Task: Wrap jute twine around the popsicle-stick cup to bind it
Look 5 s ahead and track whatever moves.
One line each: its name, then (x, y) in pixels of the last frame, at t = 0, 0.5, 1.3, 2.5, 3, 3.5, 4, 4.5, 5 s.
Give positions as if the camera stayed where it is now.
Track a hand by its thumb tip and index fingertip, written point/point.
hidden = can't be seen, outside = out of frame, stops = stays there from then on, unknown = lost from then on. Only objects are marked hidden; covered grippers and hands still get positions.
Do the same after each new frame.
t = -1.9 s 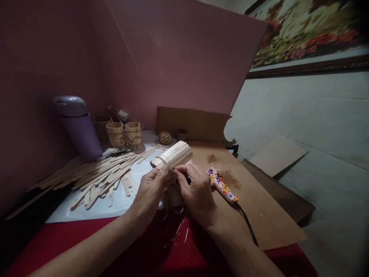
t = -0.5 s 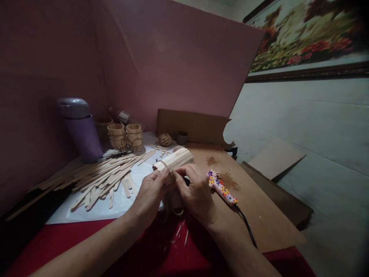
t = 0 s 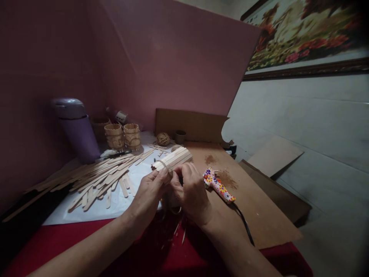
left hand: (171, 169)/(174, 180) (166, 167)/(169, 177) (169, 168)/(171, 180) (170, 169)/(170, 182) (171, 168)/(166, 185) (169, 166)/(175, 174) (171, 168)/(174, 180) stops

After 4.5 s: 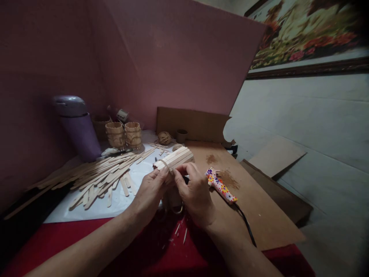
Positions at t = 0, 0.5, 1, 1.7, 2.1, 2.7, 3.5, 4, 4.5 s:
left hand: (173, 167)/(177, 176) (173, 169)/(176, 179) (173, 167)/(177, 177) (171, 167)/(178, 168) (168, 165)/(176, 167) (172, 168)/(169, 184) (167, 164)/(172, 170) (170, 168)/(171, 180) (169, 166)/(178, 165)
right hand: (176, 171)/(175, 174) (179, 171)/(177, 175) (176, 171)/(174, 176) (183, 169)/(181, 171) (181, 172)/(177, 172) (175, 175)/(174, 178) (173, 173)/(172, 175) (176, 174)/(175, 178) (185, 168)/(180, 166)

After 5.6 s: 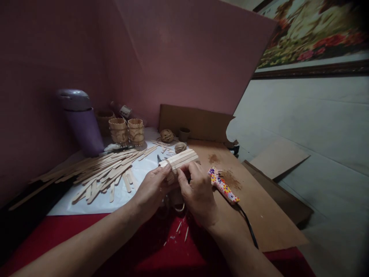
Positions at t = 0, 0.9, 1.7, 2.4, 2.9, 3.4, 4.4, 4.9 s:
left hand: (174, 164)/(183, 169) (173, 164)/(179, 171) (172, 164)/(175, 174) (172, 164)/(173, 173) (171, 163)/(176, 168) (171, 163)/(176, 169) (176, 167)/(174, 179) (176, 166)/(174, 180)

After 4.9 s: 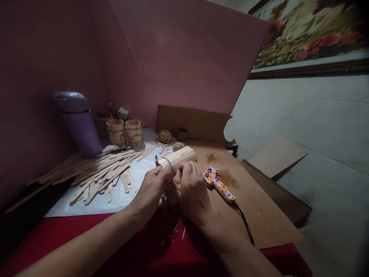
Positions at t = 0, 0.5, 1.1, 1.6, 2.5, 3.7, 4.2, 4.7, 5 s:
left hand: (172, 166)/(171, 179) (173, 166)/(180, 163) (165, 163)/(173, 160) (171, 164)/(177, 169) (171, 163)/(179, 164) (170, 163)/(179, 161) (170, 163)/(180, 163) (167, 162)/(176, 166) (170, 164)/(176, 170)
right hand: (181, 168)/(177, 172) (200, 158)/(198, 158) (179, 169)/(175, 170) (177, 171)/(175, 174) (184, 166)/(181, 168) (179, 168)/(177, 171) (177, 168)/(178, 170) (176, 170)/(173, 172) (176, 172)/(173, 175)

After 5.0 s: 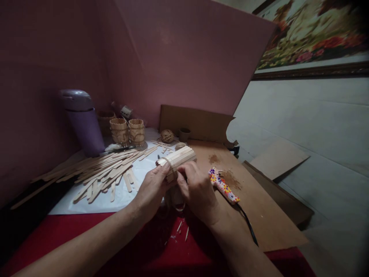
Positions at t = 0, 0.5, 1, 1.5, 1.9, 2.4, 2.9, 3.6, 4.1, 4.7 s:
left hand: (174, 163)/(180, 170) (175, 164)/(183, 163) (177, 165)/(184, 168) (174, 163)/(183, 161) (174, 163)/(183, 160) (174, 162)/(184, 160) (174, 163)/(183, 161) (171, 162)/(180, 157) (160, 156)/(169, 151) (162, 157)/(168, 150)
right hand: (180, 172)/(177, 175) (184, 168)/(181, 170) (182, 170)/(180, 173) (184, 167)/(182, 170) (184, 168)/(184, 173) (182, 167)/(184, 174) (182, 167)/(185, 174) (199, 164)/(192, 159) (182, 172)/(173, 149) (207, 156)/(206, 143)

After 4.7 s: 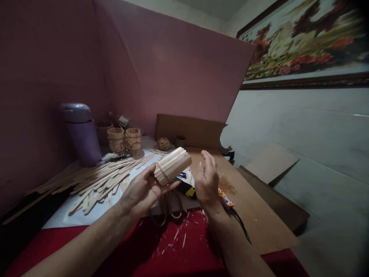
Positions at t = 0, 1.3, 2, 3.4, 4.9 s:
left hand: (159, 165)/(165, 158) (167, 169)/(179, 163) (175, 174)/(175, 173) (168, 168)/(172, 174) (166, 168)/(172, 173)
right hand: (202, 163)/(201, 150) (189, 164)/(191, 157) (177, 177)/(176, 178) (176, 179)/(171, 178) (175, 177)/(171, 177)

